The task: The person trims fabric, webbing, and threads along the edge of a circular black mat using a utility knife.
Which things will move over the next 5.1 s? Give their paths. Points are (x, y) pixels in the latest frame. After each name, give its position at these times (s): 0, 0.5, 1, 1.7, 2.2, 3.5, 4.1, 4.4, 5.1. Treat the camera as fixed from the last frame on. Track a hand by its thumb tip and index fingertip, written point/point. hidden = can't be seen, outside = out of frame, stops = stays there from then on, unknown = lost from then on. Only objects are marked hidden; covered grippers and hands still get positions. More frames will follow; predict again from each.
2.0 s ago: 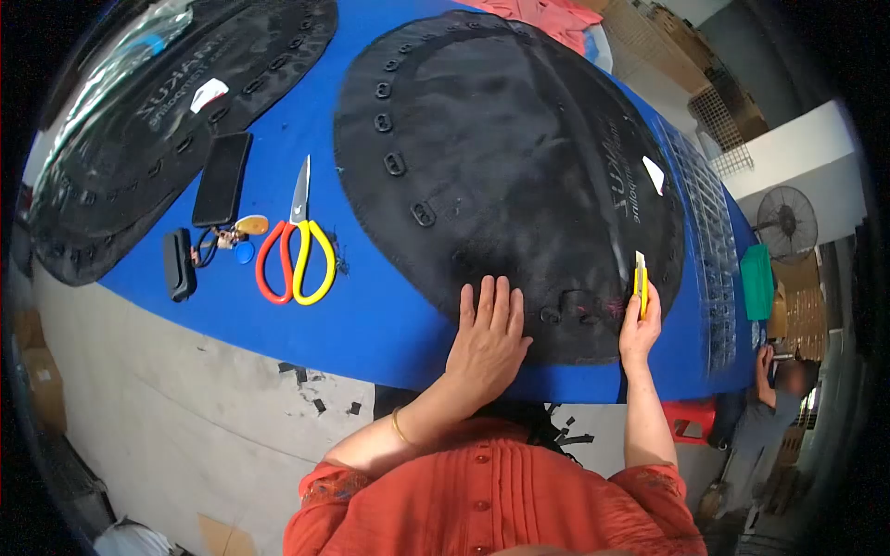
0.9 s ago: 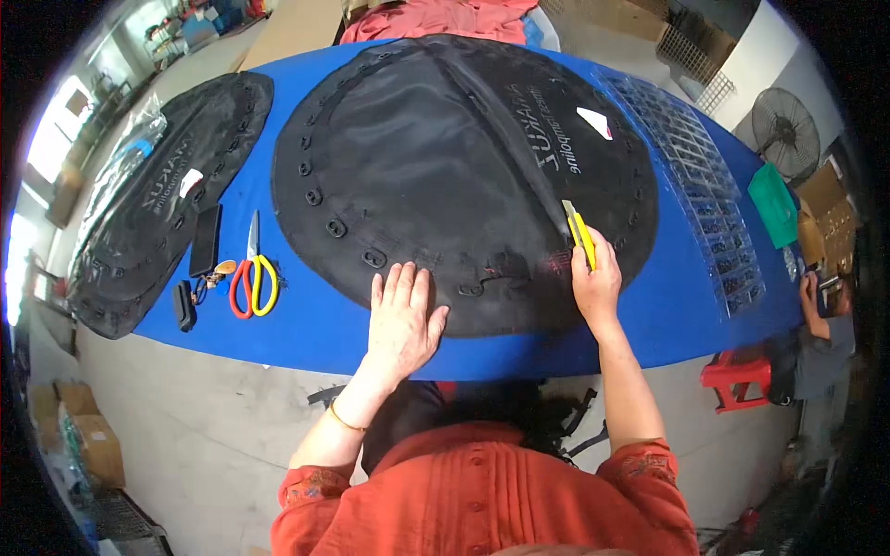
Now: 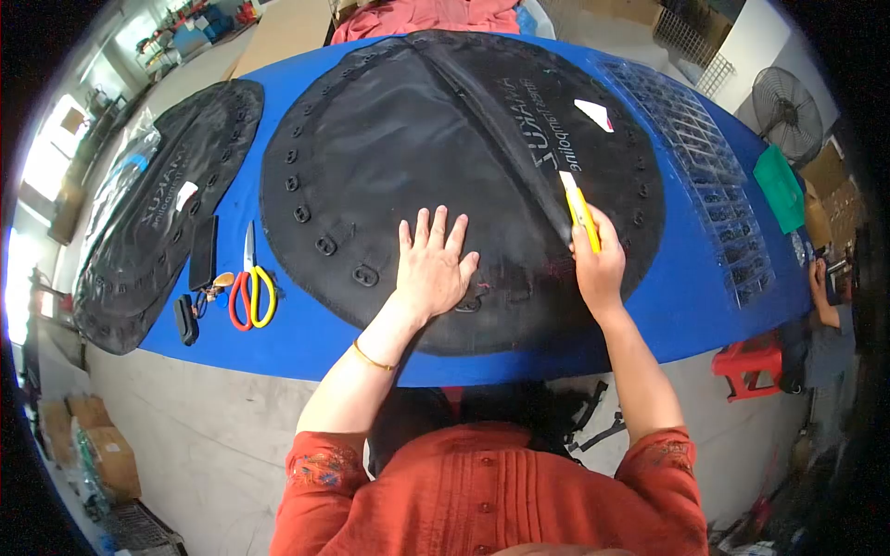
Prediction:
yellow utility knife: (580, 211) (533, 177) (527, 176) (526, 177) (526, 177) (526, 173) (523, 172) (530, 176) (535, 175)
round black trampoline mat: (466, 175) (476, 180) (492, 164) (482, 166) (486, 167) (501, 183) (506, 193) (485, 195) (453, 195)
left hand: (474, 255)/(461, 215) (456, 211)/(446, 191) (470, 121)/(455, 96) (466, 114)/(438, 90) (455, 106)/(434, 88) (452, 222)/(422, 180) (470, 235)/(445, 189) stops
right hand: (578, 225)/(583, 206) (531, 180)/(531, 169) (526, 186)/(528, 173) (525, 187)/(526, 174) (525, 189)/(526, 174) (523, 181)/(522, 171) (520, 183)/(521, 169) (526, 181)/(526, 172) (533, 180)/(535, 169)

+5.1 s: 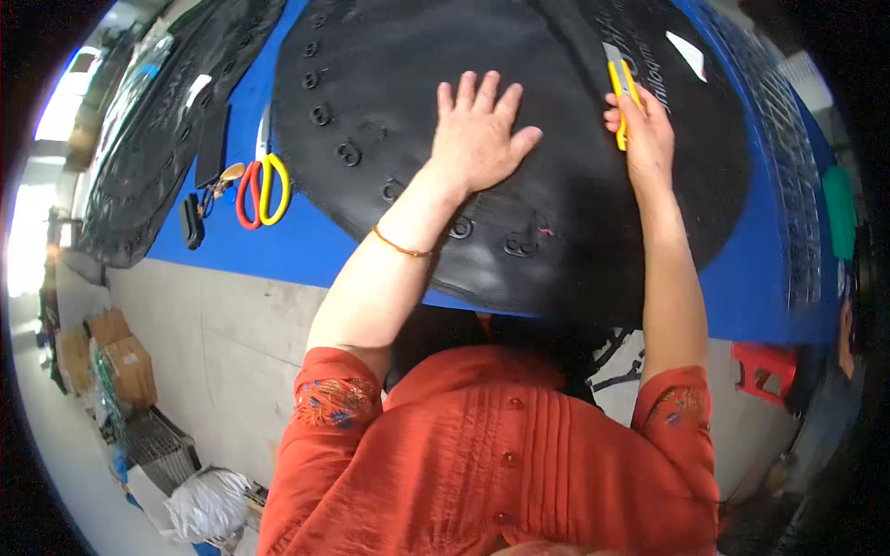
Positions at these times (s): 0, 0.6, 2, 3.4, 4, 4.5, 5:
yellow utility knife: (623, 88) (641, 107) (627, 269) (629, 292) (624, 287) (621, 284) (618, 281)
round black trampoline mat: (528, 83) (564, 100) (586, 129) (597, 138) (596, 137) (587, 133) (585, 133)
left hand: (535, 133)/(515, 82) (586, 226)/(562, 216) (567, 225)/(560, 219) (585, 240)/(595, 228) (581, 235)/(587, 226) stops
right hand: (622, 93)/(622, 81) (644, 111)/(646, 91) (627, 286)/(632, 256) (631, 309)/(636, 280) (623, 306)/(630, 278) unknown

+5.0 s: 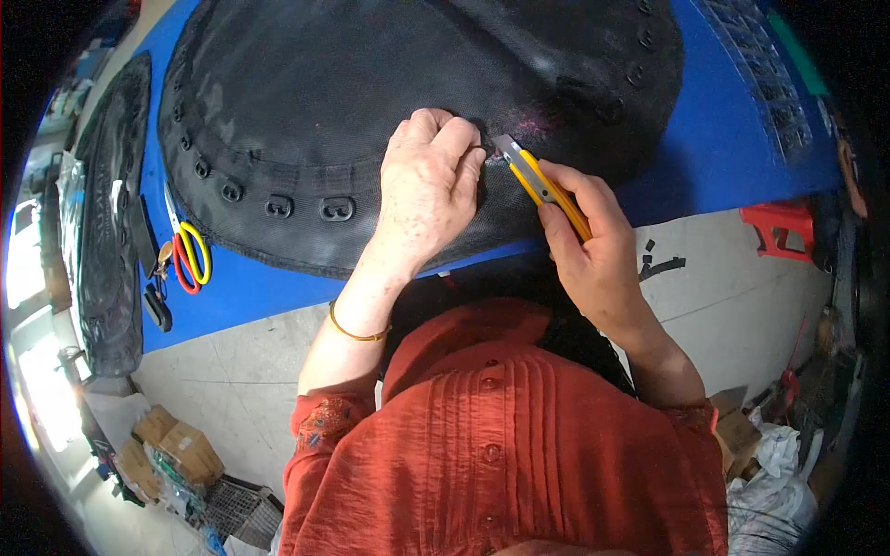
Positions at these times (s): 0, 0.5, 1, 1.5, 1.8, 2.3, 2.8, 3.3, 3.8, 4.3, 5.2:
yellow utility knife: (542, 188) (541, 194) (541, 203) (552, 202) (544, 192) (540, 191) (543, 194) (543, 201) (560, 198) (560, 206) (557, 198)
round black trampoline mat: (420, 46) (422, 43) (426, 40) (430, 41) (427, 43) (422, 44) (427, 40) (426, 38) (419, 43) (407, 51) (400, 49)
right hand: (546, 210)/(547, 172) (547, 215)/(546, 175) (546, 228)/(547, 186) (555, 227)/(556, 186) (547, 217)/(549, 178) (544, 212)/(542, 173) (545, 214)/(546, 176) (547, 222)/(550, 182) (564, 214)/(565, 178) (562, 225)/(565, 179) (561, 217)/(558, 169)

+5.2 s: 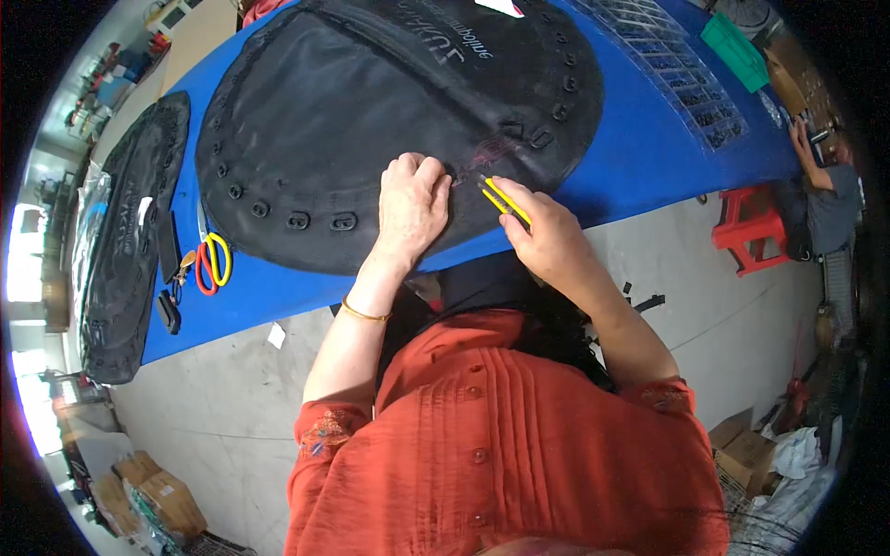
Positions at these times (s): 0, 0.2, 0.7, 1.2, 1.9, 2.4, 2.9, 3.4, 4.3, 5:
yellow utility knife: (503, 202) (505, 200) (502, 189) (483, 173) (488, 182) (493, 193) (493, 200) stops
round black trampoline mat: (394, 107) (396, 107) (397, 108) (399, 109) (399, 107) (400, 107) (405, 102) (415, 100) (405, 103) (399, 108)
right hand: (508, 216)/(500, 180) (503, 215)/(498, 178) (508, 204)/(499, 169) (489, 188)/(478, 157) (492, 195)/(483, 168) (495, 206)/(488, 182) (495, 211)/(485, 179) (496, 210)/(486, 180) (490, 208)/(482, 178) (488, 214)/(480, 187)

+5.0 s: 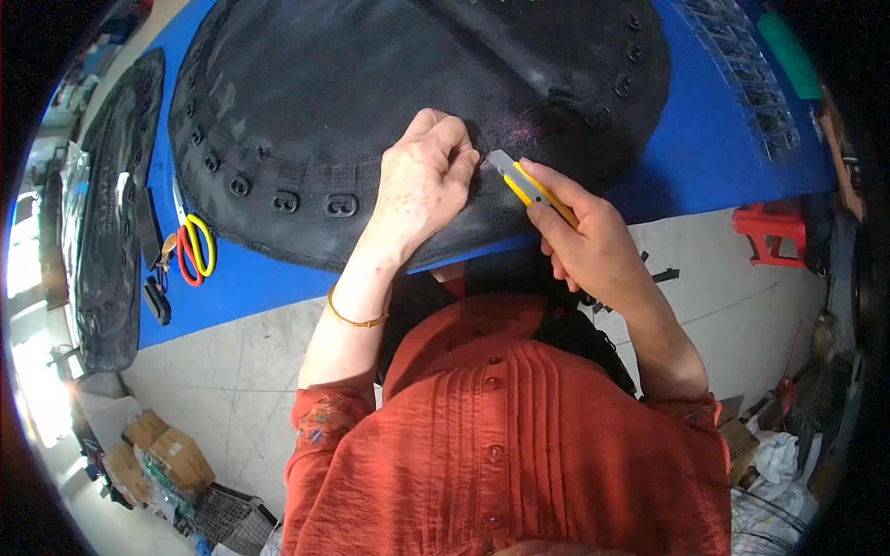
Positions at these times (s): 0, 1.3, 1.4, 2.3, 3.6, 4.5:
round black trampoline mat: (417, 58) (419, 66) (419, 66) (425, 57) (420, 60) (399, 61)
left hand: (473, 152)/(463, 149) (426, 133)/(408, 128) (419, 132)/(408, 123) (457, 149)/(442, 145) (471, 155)/(459, 154) (468, 152)/(457, 153)

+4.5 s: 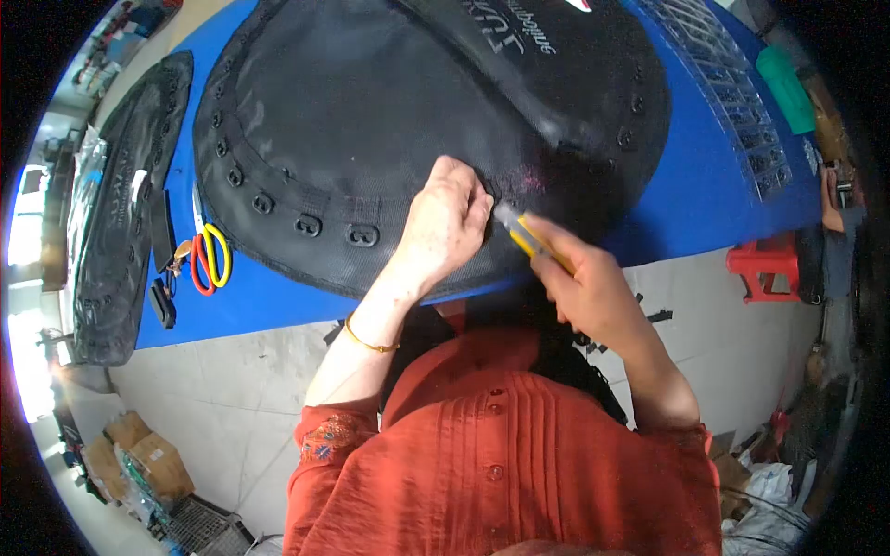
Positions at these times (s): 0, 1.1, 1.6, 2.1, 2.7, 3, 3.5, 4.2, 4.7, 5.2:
yellow utility knife: (528, 239) (552, 239) (543, 215) (532, 203) (539, 217) (539, 218) (541, 234) (551, 231) (537, 207) (537, 204)
round black trampoline mat: (428, 104) (419, 95) (444, 104) (443, 105) (448, 106) stops
right hand: (537, 262)/(533, 228) (550, 261)/(552, 221) (545, 233)/(538, 189) (532, 221)/(525, 178) (540, 238)/(531, 211) (538, 236)/(531, 207) (544, 251)/(531, 211) (552, 248)/(543, 206) (537, 223)/(528, 181) (537, 223)/(531, 187)

